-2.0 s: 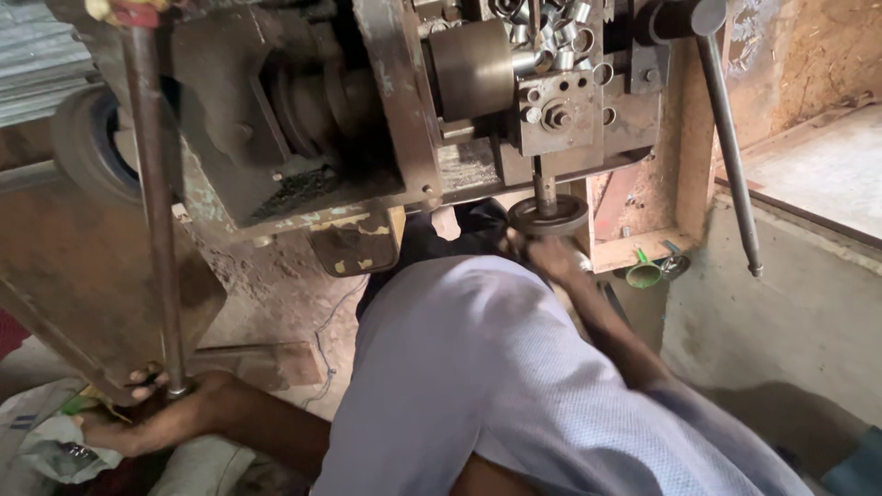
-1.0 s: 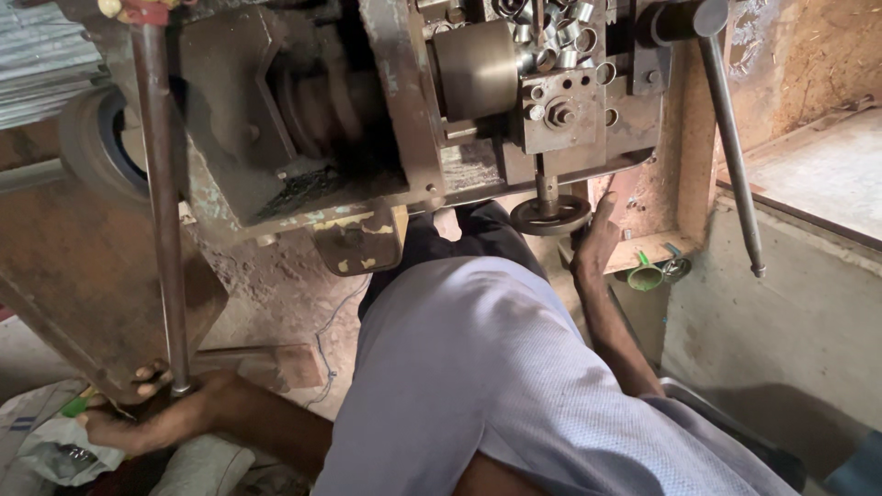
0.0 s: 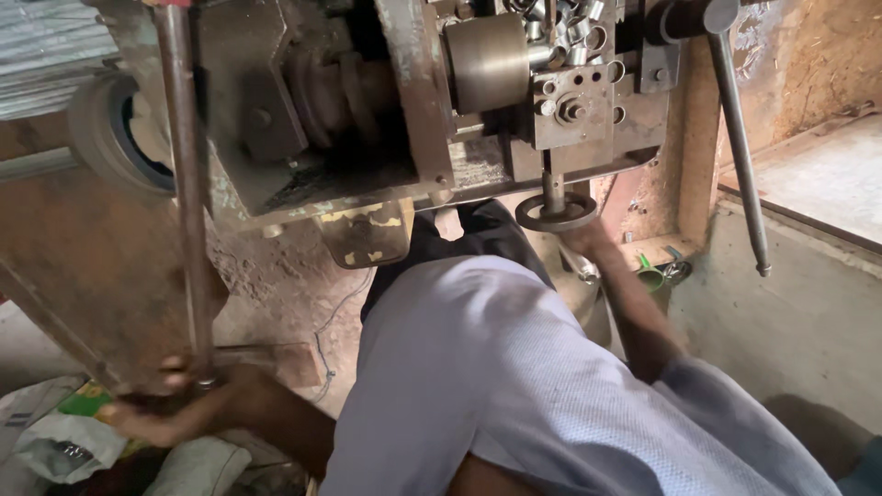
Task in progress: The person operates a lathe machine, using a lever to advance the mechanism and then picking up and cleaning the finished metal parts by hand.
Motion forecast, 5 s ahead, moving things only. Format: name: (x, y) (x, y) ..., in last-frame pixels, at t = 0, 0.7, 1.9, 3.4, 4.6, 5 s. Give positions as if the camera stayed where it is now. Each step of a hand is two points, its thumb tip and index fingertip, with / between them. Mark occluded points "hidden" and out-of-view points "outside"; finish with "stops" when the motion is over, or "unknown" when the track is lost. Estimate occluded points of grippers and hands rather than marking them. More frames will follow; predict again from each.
long steel lever with knob: (190, 200) (181, 204) (178, 199) (171, 205) (169, 206) (176, 203)
left hand: (163, 372)/(123, 391) (143, 377)/(87, 418) (133, 381)/(80, 412) (114, 421)/(87, 406) (148, 372)/(93, 403) (142, 387)/(85, 412)
right hand: (542, 220)/(533, 210) (583, 214)/(559, 217) (542, 213)/(539, 209) (607, 204)/(570, 216) (526, 243)/(526, 242) (523, 240)/(520, 233)

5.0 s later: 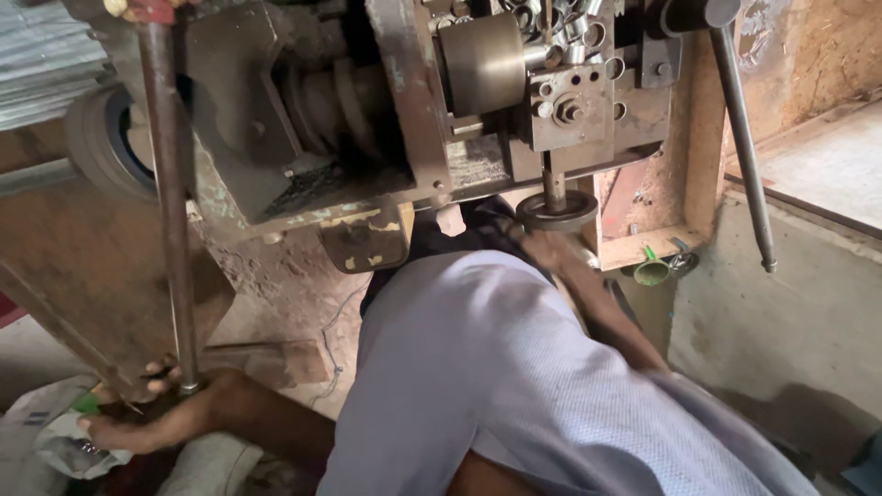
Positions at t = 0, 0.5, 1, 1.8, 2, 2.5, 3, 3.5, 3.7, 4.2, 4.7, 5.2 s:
left hand: (146, 393)/(91, 418) (104, 435)/(115, 396) (113, 421)/(106, 411) (143, 393)/(99, 420) (158, 384)/(108, 423) (147, 396)/(98, 418) (121, 419)/(99, 417) (127, 427)/(104, 408) (102, 439)/(115, 398) (166, 378)/(101, 416) (162, 381)/(107, 426) (106, 433)/(117, 393)
right hand: (527, 236)/(524, 229) (545, 227)/(538, 239) (613, 198)/(575, 225) (565, 233)/(560, 221) (532, 233)/(527, 228) (557, 229)/(553, 226) (593, 207)/(565, 211) (613, 201)/(579, 231) (607, 200)/(576, 216) (569, 230)/(564, 233) (537, 233)/(531, 228) (530, 235)/(525, 238)

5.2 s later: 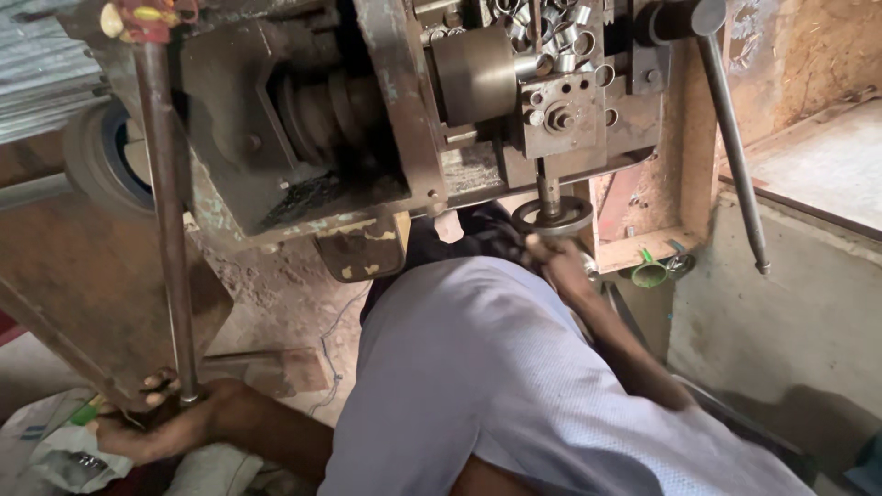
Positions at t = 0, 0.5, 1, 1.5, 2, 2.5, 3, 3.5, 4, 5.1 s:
long steel lever with knob: (170, 223) (167, 222) (169, 226) (165, 223) (169, 223) (164, 223) (163, 225) (159, 223) (153, 218) (236, 215)
left hand: (106, 443)/(117, 402) (107, 444)/(96, 411) (114, 445)/(122, 407) (154, 392)/(100, 433) (139, 411)/(104, 413) (122, 439)/(99, 425) (150, 408)/(94, 428) (129, 427)/(91, 426) (117, 436)/(91, 421) (298, 354)/(277, 332)
right hand: (529, 235)/(524, 238) (611, 202)/(573, 213) (581, 213)/(558, 243) (542, 244)/(539, 250) (531, 243)/(527, 236) (571, 220)/(551, 225) (613, 199)/(574, 214) (512, 220)/(520, 214) (528, 222)/(524, 217) outside

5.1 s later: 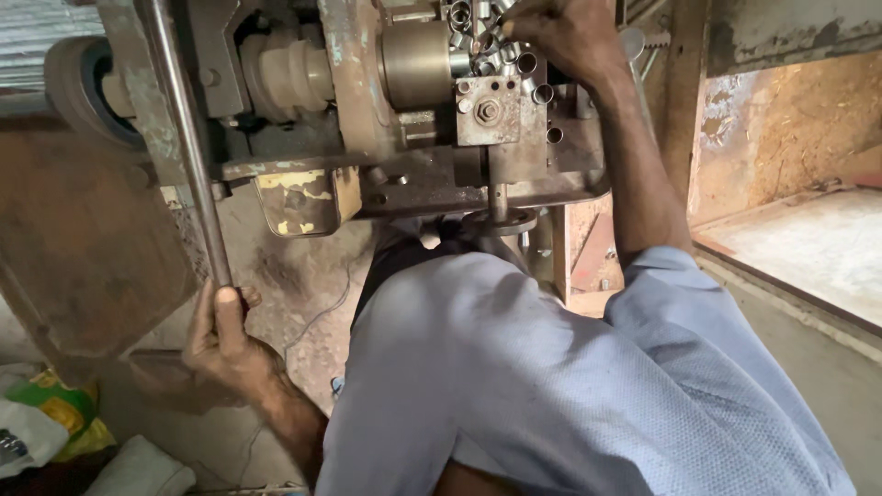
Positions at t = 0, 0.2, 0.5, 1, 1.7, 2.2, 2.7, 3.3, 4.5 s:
long steel lever with knob: (196, 154) (204, 159) (206, 165) (205, 168) (195, 163) (209, 190) (227, 197) stops
small metal ring: hidden hidden hidden hidden (540, 170) (524, 164) (461, 208) (454, 230) (439, 219)
left hand: (226, 293)/(214, 274) (239, 292)/(229, 274) (245, 292)/(237, 275) (243, 294)/(239, 277) (226, 294)/(222, 268) (264, 292)/(227, 285) (413, 261)/(402, 224) (435, 245)/(446, 215) (435, 237)/(432, 210)
right hand: (508, 25)/(508, 17) (487, 28)/(485, 26) (493, 28)/(487, 27) (548, 78)/(552, 73) (528, 188)/(541, 143) (527, 183)/(535, 150) (472, 228)/(475, 189) (456, 249)/(530, 182) (445, 237)/(438, 221)

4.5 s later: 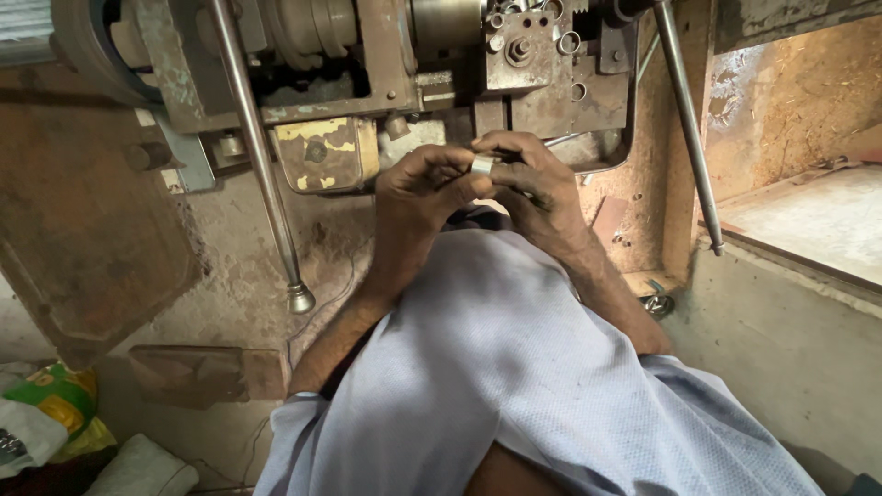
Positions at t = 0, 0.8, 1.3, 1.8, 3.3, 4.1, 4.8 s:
small metal ring: (481, 165) (479, 171) (472, 170) (480, 173) (402, 218) (457, 165) (482, 160)
orange-red plastic handle: hidden hidden hidden hidden hidden (587, 175) (545, 178)
left hand: (481, 181)/(476, 152) (478, 186)/(482, 159) (474, 186)/(474, 157) (474, 186)/(479, 152) (400, 237)/(392, 198) (434, 169)/(461, 146) (466, 172)/(489, 142)
right hand: (483, 190)/(479, 170) (482, 199)/(478, 185) (480, 194)/(478, 178) (486, 188)/(499, 174) (551, 93)/(570, 94) (610, 151)/(591, 153) (543, 212)/(561, 174)

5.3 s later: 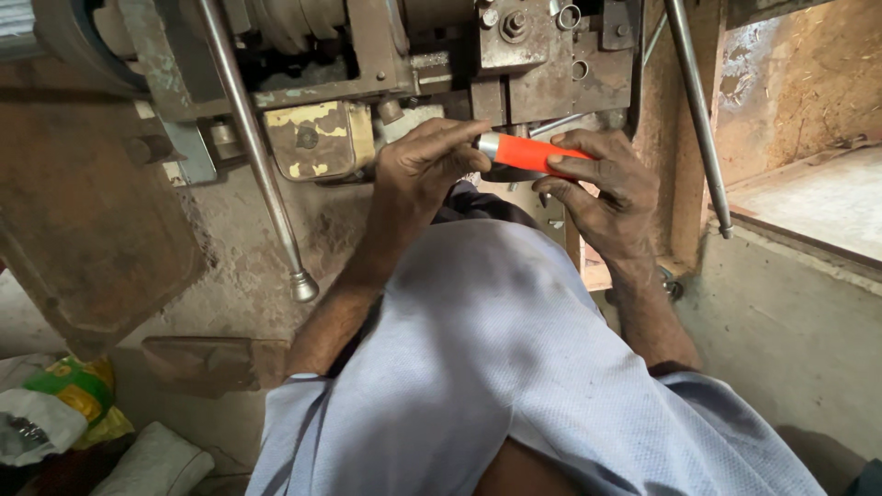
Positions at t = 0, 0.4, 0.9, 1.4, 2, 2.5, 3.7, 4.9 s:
small metal ring: (488, 145) (490, 153) (485, 165) (496, 184) (488, 213) (498, 212) (410, 136) hidden
orange-red plastic handle: (544, 157) (545, 162) (540, 173) (546, 192) (532, 215) (543, 216) (586, 109) (586, 109)
left hand: (480, 160)/(487, 127) (484, 163)/(491, 130) (482, 175)/(487, 146) (497, 208)/(494, 164) (493, 231)/(494, 203) (503, 229)/(506, 207) (441, 161)/(412, 140) (401, 230)/(394, 238)
right hand: (537, 185)/(554, 156) (539, 189)/(553, 162) (540, 194)/(547, 171) (539, 213)/(536, 176) (524, 232)/(524, 198) (534, 233)/(538, 209) (571, 130)/(571, 135) (526, 285)/(525, 292)

